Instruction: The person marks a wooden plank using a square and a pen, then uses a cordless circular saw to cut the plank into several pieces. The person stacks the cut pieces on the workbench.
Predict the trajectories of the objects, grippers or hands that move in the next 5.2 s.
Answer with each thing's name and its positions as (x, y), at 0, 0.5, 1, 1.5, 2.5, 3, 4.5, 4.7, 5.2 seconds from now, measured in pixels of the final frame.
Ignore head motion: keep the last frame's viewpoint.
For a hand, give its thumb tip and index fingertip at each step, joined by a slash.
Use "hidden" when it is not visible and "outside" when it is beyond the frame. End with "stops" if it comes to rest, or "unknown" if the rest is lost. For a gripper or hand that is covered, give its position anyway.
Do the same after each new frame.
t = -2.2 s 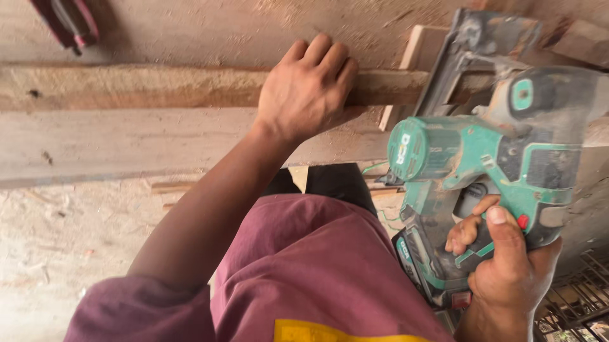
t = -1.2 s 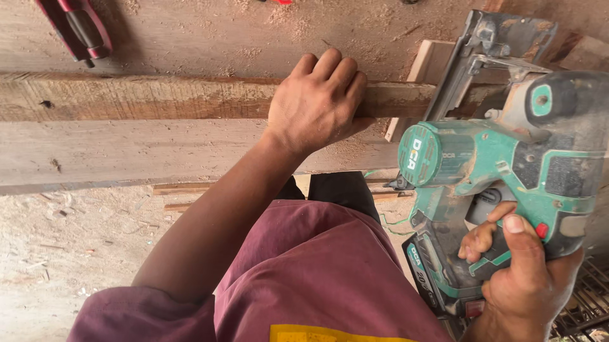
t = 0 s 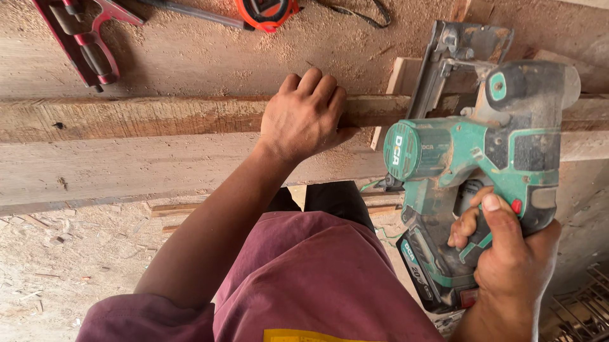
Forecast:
teal cordless circular saw: (476, 166) (475, 161) (473, 154) (455, 157) (404, 143) (406, 162) (421, 171) (421, 177) (432, 211)
rough wooden plank with a knot hole: (276, 116) (276, 114) (271, 112) (295, 105) (272, 83) (265, 88) (271, 104) (279, 116) (325, 144)
left hand: (353, 130)/(336, 98) (354, 129)/(336, 96) (353, 126)/(335, 91) (349, 119)/(330, 82) (291, 100)/(276, 68) (276, 106)/(264, 74) (315, 119)/(301, 92) (323, 134)/(305, 105) (342, 170)/(321, 133)
right hand: (491, 200)/(477, 201) (493, 186)/(479, 190) (491, 172)/(478, 177) (470, 187)/(456, 189) (363, 202)/(372, 185) (370, 209)/(373, 192) (418, 218)/(423, 196) (413, 230)/(423, 213) (406, 261)/(413, 250)

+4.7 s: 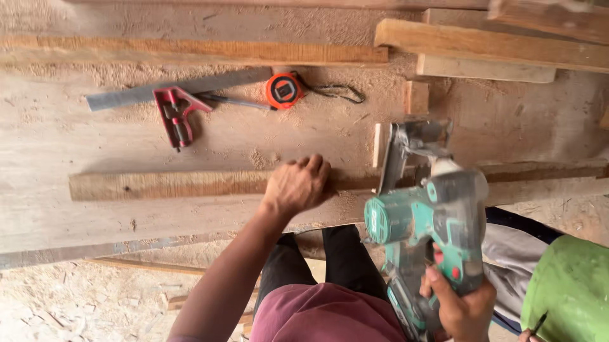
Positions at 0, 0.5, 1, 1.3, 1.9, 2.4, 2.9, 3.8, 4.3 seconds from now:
teal cordless circular saw: (428, 219) (448, 253) (450, 254) (469, 260) (471, 267) (462, 246) (456, 224) (464, 214) (464, 210)
rough wooden plank with a knot hole: (300, 181) (351, 204) (361, 209) (353, 207) (356, 214) (347, 192) (331, 193) (317, 179) (318, 177)
left hand: (337, 192)/(320, 171) (357, 220)/(335, 192) (359, 221)/(338, 187) (367, 201)/(354, 184) (353, 213)/(353, 192) (354, 198)/(351, 179) (353, 205)/(349, 188) (362, 189)/(355, 175) (360, 192)/(355, 177)
right hand: (434, 271)/(439, 253) (436, 310)/(441, 298) (439, 322)/(442, 306) (480, 316)/(471, 297) (485, 334)/(476, 307) (491, 291)/(474, 267) (471, 273)/(468, 255) (487, 248)/(479, 248) (484, 246)/(476, 245)

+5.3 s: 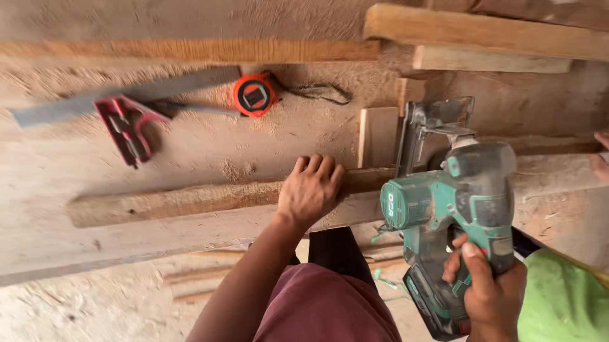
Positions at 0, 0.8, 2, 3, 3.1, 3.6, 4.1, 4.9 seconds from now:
teal cordless circular saw: (452, 204) (418, 270) (395, 201) (313, 86) (311, 87) (293, 96) (285, 100) (285, 100)
rough wooden plank with a knot hole: (295, 190) (204, 170) (230, 162) stops
short brown cut plank piece: hidden outside outside outside outside outside outside (601, 178)
left hand: (343, 190)/(335, 171) (288, 150)/(277, 118) (374, 233)/(375, 211) (300, 105)/(273, 99) (293, 102)/(270, 104) (271, 67)/(262, 78) (346, 105)/(268, 64) (408, 171)/(423, 148)
right hand: (468, 248)/(461, 242) (416, 305)/(421, 298) (562, 247)/outside (457, 134)/(484, 96) (459, 133)/(485, 96) (533, 137)/(561, 110) (511, 125)/(525, 109) (481, 164)/(495, 122)

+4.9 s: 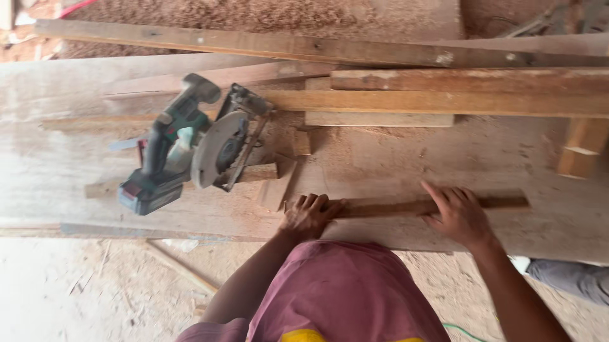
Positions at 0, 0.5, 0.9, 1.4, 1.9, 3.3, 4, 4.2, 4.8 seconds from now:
teal cordless circular saw: (195, 144) (195, 144) (195, 144) (205, 139) (183, 154) (259, 132) (281, 67) outside outside
long wooden plank with white spots: (362, 50) (362, 50) (362, 50) (362, 50) (362, 50) (362, 50) (368, 106) (360, 118) (380, 121)
left hand: (335, 217)/(345, 196) (331, 215)/(313, 199) (293, 172)/(265, 141) (191, 137)/(185, 121) (157, 173)/(156, 164) (209, 170)/(207, 127) (247, 109)/(229, 56) (312, 14)/outside outside
right hand: (412, 218)/(418, 177) (417, 224)/(428, 193) (420, 219)/(424, 182) (416, 212)/(445, 175) (348, 225)/(376, 199) (416, 125)/(447, 62) (396, 119)/(428, 115) (384, 136)/(413, 120) (414, 143)/(438, 116)

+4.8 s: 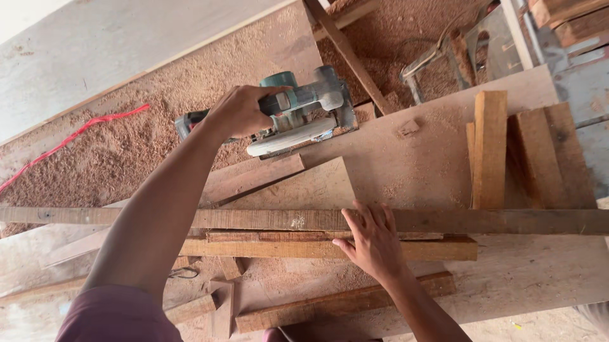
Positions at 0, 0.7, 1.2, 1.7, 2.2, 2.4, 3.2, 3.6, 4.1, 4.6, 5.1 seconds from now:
teal cordless circular saw: (285, 114) (269, 98) (270, 92) (271, 105) stops
short brown cut plank piece: (344, 302) (344, 302) (344, 302) (344, 302) (344, 302) (344, 302) (344, 302) (344, 302) (346, 304) (347, 306) outside
long wooden plank with white spots: (300, 220) (296, 220) (302, 222) (299, 223) (277, 222) (271, 219) (231, 283) (253, 322) (255, 314) (249, 311) (254, 308)
left hand: (266, 126)/(287, 88) (248, 94)/(248, 67) (266, 72)/(259, 43) (219, 59)/(215, 65) (304, 241)/(285, 198) (295, 222)/(291, 195) (224, 289)/(212, 261) outside/(238, 302) (259, 329)/(241, 290) (244, 329)/(222, 299) (251, 324)/(236, 305)
right hand: (333, 241)/(346, 209) (339, 247)/(347, 210) (339, 249)/(348, 212) (353, 252)/(362, 203) (382, 238)/(387, 206) (366, 238)/(367, 202) (367, 315)/(395, 267) (364, 333)/(372, 293) (329, 338)/(330, 330) (323, 317)/(334, 288) outside/(324, 338)

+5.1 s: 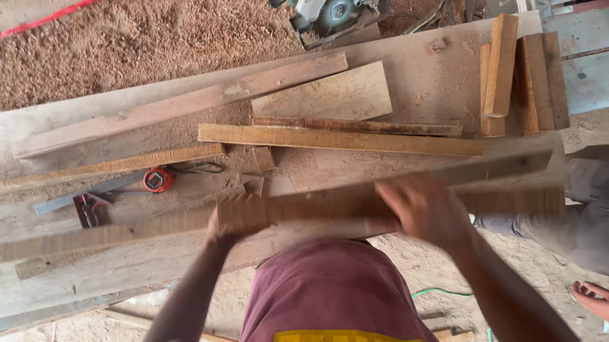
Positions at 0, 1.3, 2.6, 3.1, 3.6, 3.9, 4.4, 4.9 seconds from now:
short brown cut plank piece: (390, 207) (370, 89) (554, 31) (573, 29) (517, 62) (457, 48) (439, 59) (436, 53)
long wooden plank with white spots: (276, 207) (286, 222) (292, 215) stops
reddish bark-edged wood piece: (357, 125) (370, 79) (533, 27) (551, 37) (501, 55) (442, 44) (429, 51) (425, 45)
left hand: (274, 220)/(255, 207) (270, 232)/(257, 206) (272, 226)/(255, 199) (270, 226)/(252, 197) (267, 220)/(254, 196) (266, 222)/(254, 197) (268, 225)/(255, 200) (270, 226)/(255, 198)
right hand: (371, 228)/(381, 183) (380, 112)/(382, 65) (535, 66)/(570, 45) (533, 45)/outside (490, 71)/(526, 43) (437, 64)/(477, 27) (417, 68)/(464, 38) (421, 60)/(452, 29)

